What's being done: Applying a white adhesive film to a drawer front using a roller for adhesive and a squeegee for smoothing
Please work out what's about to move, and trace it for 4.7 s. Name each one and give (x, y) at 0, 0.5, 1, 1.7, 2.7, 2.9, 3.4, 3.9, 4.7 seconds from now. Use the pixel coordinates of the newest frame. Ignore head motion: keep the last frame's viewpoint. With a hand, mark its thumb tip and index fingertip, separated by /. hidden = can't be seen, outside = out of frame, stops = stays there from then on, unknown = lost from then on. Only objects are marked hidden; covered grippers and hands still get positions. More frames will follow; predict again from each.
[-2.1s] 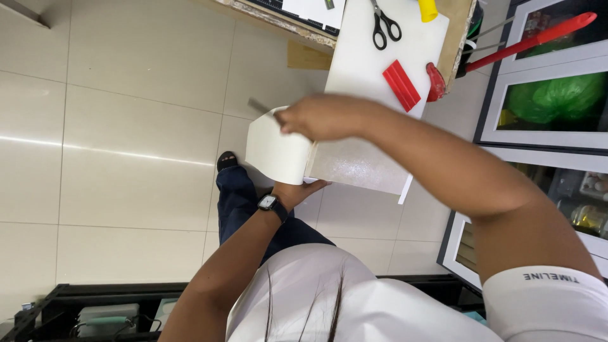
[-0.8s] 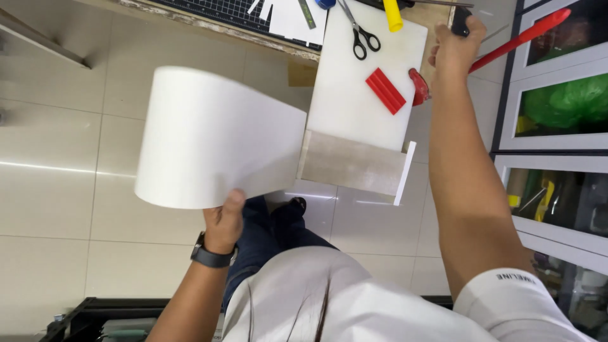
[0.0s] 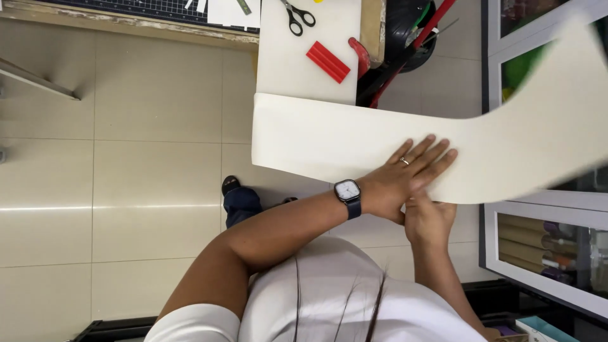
red plastic squeegee: (328, 62) (328, 62) (328, 62) (328, 62) (328, 62) (328, 62) (324, 56) (234, 115) hidden
white adhesive film sheet: (418, 152) (401, 140) (383, 138) (374, 139) (361, 141) (332, 134) (301, 131) (305, 131) (298, 124)
left hand: (406, 221)/(452, 154) (248, 130)/(248, 122) (254, 134)/(254, 125) (256, 132)/(254, 124) (257, 133)/(255, 119) (255, 132)/(253, 118) (260, 125)/(251, 106) (247, 144)/(237, 119) (245, 146)/(246, 121)
right hand: (412, 178)/(439, 157) (422, 163)/(433, 161) (404, 160)/(418, 161) (398, 161)/(413, 161) (414, 158)/(428, 161) (454, 157)/(477, 159) (328, 68)/(338, 50) (246, 110)/(240, 107) (249, 125)/(253, 127)

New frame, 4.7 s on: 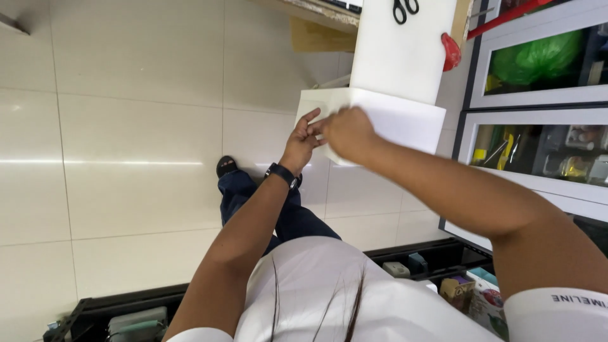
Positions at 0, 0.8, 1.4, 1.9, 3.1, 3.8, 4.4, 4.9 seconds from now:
red plastic squeegee: hidden (341, 81) (362, 102) (377, 101) (447, 161) (429, 157) (437, 117) (433, 143)
white adhesive film sheet: (380, 122) (363, 135) (381, 132) (382, 131) (380, 124) (373, 125) (379, 127) (379, 123)
left hand: (314, 137)/(318, 109) (322, 138)/(329, 119) (343, 106)/(340, 104) (319, 111)/(311, 110) (347, 133)/(323, 103) (407, 160)/(422, 139) stops
right hand: (337, 121)/(337, 122) (355, 84)/(346, 68) (366, 115)/(371, 108) (366, 109)/(382, 95) (429, 152)/(439, 162) (431, 156)/(434, 151) (440, 123)/(440, 117) (439, 141)/(436, 136)

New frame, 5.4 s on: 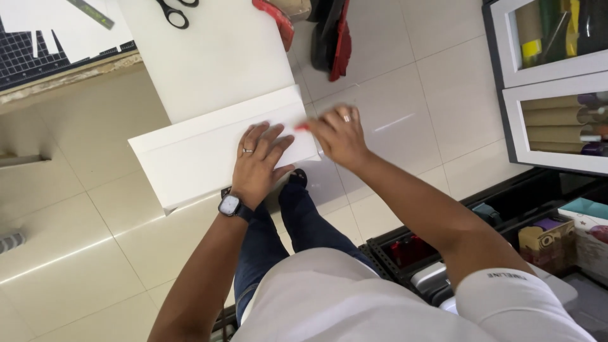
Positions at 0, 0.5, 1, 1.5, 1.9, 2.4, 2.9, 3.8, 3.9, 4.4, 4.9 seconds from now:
red plastic squeegee: (303, 127) (307, 112) (300, 108) (335, 117) (302, 125) (192, 174) (181, 133) (232, 125) (193, 149) (268, 111) (216, 165)
white adhesive film sheet: (219, 150) (222, 150) (223, 153) (250, 144) (249, 145) (245, 145) (253, 145) (252, 134) (249, 141) (232, 147) (244, 139)
drawer box: (220, 157) (224, 156) (226, 160) (252, 149) (251, 149) (246, 150) (251, 150) (252, 141) (250, 147) (235, 153) (245, 145)
left hand: (295, 164)/(293, 135) (302, 165)/(294, 139) (301, 151)/(296, 131) (191, 181)/(183, 172) (189, 168)/(188, 165) (180, 140)/(172, 144) (158, 115)/(174, 135) (169, 146)/(178, 142) (167, 147)/(177, 143) (152, 150)/(174, 144) (157, 146)/(177, 142)
right hand: (310, 129)/(305, 122) (296, 109)/(296, 116) (295, 114)/(291, 123) (324, 109)/(322, 120) (305, 125)/(303, 98) (199, 170)/(195, 163) (189, 140)/(187, 132) (245, 141)/(243, 126) (220, 155)/(217, 142) (263, 128)/(262, 114) (230, 162)/(225, 153)

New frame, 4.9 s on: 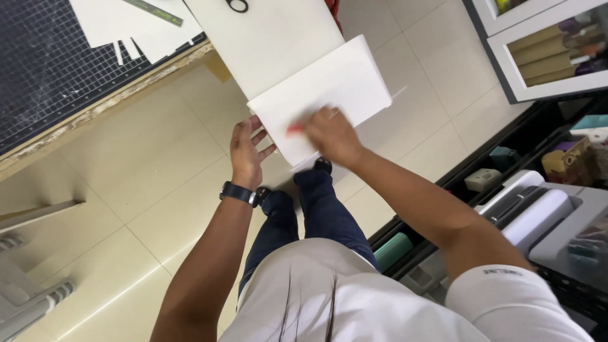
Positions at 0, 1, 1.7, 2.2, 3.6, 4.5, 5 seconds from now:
red plastic squeegee: (295, 129) (367, 85) (376, 91) (313, 128) (356, 102) (363, 109) (341, 120)
left hand: (245, 120)/(257, 117) (270, 130)/(252, 117) (311, 146)/(298, 121) (303, 148)/(292, 118) (306, 150)/(255, 128) (330, 134)/(331, 113) (324, 135)/(327, 97)
right hand: (308, 123)/(301, 117) (361, 100)/(366, 91) (372, 109)/(371, 97) (333, 137)/(326, 123) (353, 119)/(357, 112) (362, 127)/(368, 105) (356, 133)/(349, 113)

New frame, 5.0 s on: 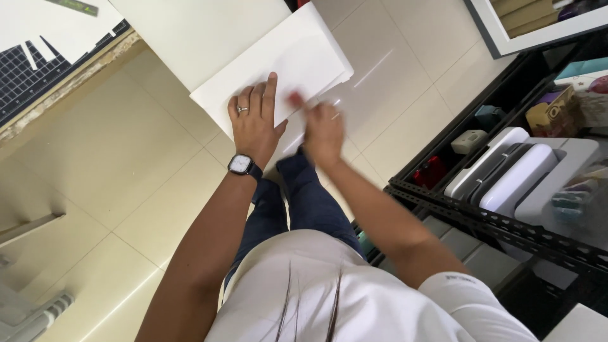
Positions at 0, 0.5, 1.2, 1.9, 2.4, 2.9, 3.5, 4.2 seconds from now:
red plastic squeegee: (295, 100) (326, 67) (276, 113) (241, 141) (275, 58) (322, 43) (335, 66) (320, 67)
white adhesive film sheet: (275, 68) (272, 67) (266, 82) (266, 78) (264, 83) (266, 76) (268, 62) (252, 90)
drawer box: (278, 74) (276, 74) (269, 88) (269, 84) (268, 88) (269, 82) (272, 68) (257, 96)
left hand: (282, 118)/(273, 77) (287, 123)/(271, 76) (261, 136)/(200, 126) (260, 139)/(202, 123) (263, 139)/(199, 119) (265, 137)/(196, 116) (288, 129)/(280, 91) (307, 76)/(289, 40)
right hand: (315, 113)/(302, 92) (332, 99)/(325, 69) (298, 125)/(285, 105) (264, 138)/(253, 127) (294, 78)/(288, 60) (324, 70)/(318, 52) (333, 75)/(336, 58) (332, 63)/(323, 57)

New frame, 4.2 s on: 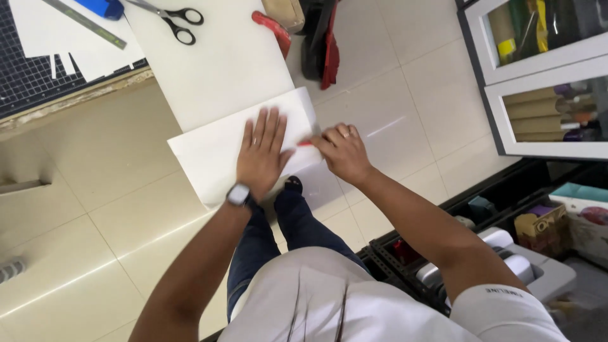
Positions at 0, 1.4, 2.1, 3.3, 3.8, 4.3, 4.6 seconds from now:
red plastic squeegee: (306, 143) (252, 117) (246, 124) (200, 150) (242, 124) (202, 139) (197, 143)
white adhesive film sheet: (237, 145) (240, 148) (251, 143) (260, 136) (252, 142) (257, 135) (258, 137)
drawer box: (240, 152) (244, 153) (255, 147) (261, 142) (255, 147) (259, 142) (260, 143)
left hand: (292, 146)/(283, 113) (260, 177)/(250, 145) (254, 183)/(176, 164) (258, 183)/(191, 161) stops
right hand: (317, 142)/(310, 135) (263, 116)/(257, 111) (257, 128)/(251, 126) (221, 144)/(208, 146) (251, 123)/(246, 118) (217, 137)/(210, 134) (221, 134)/(204, 135)

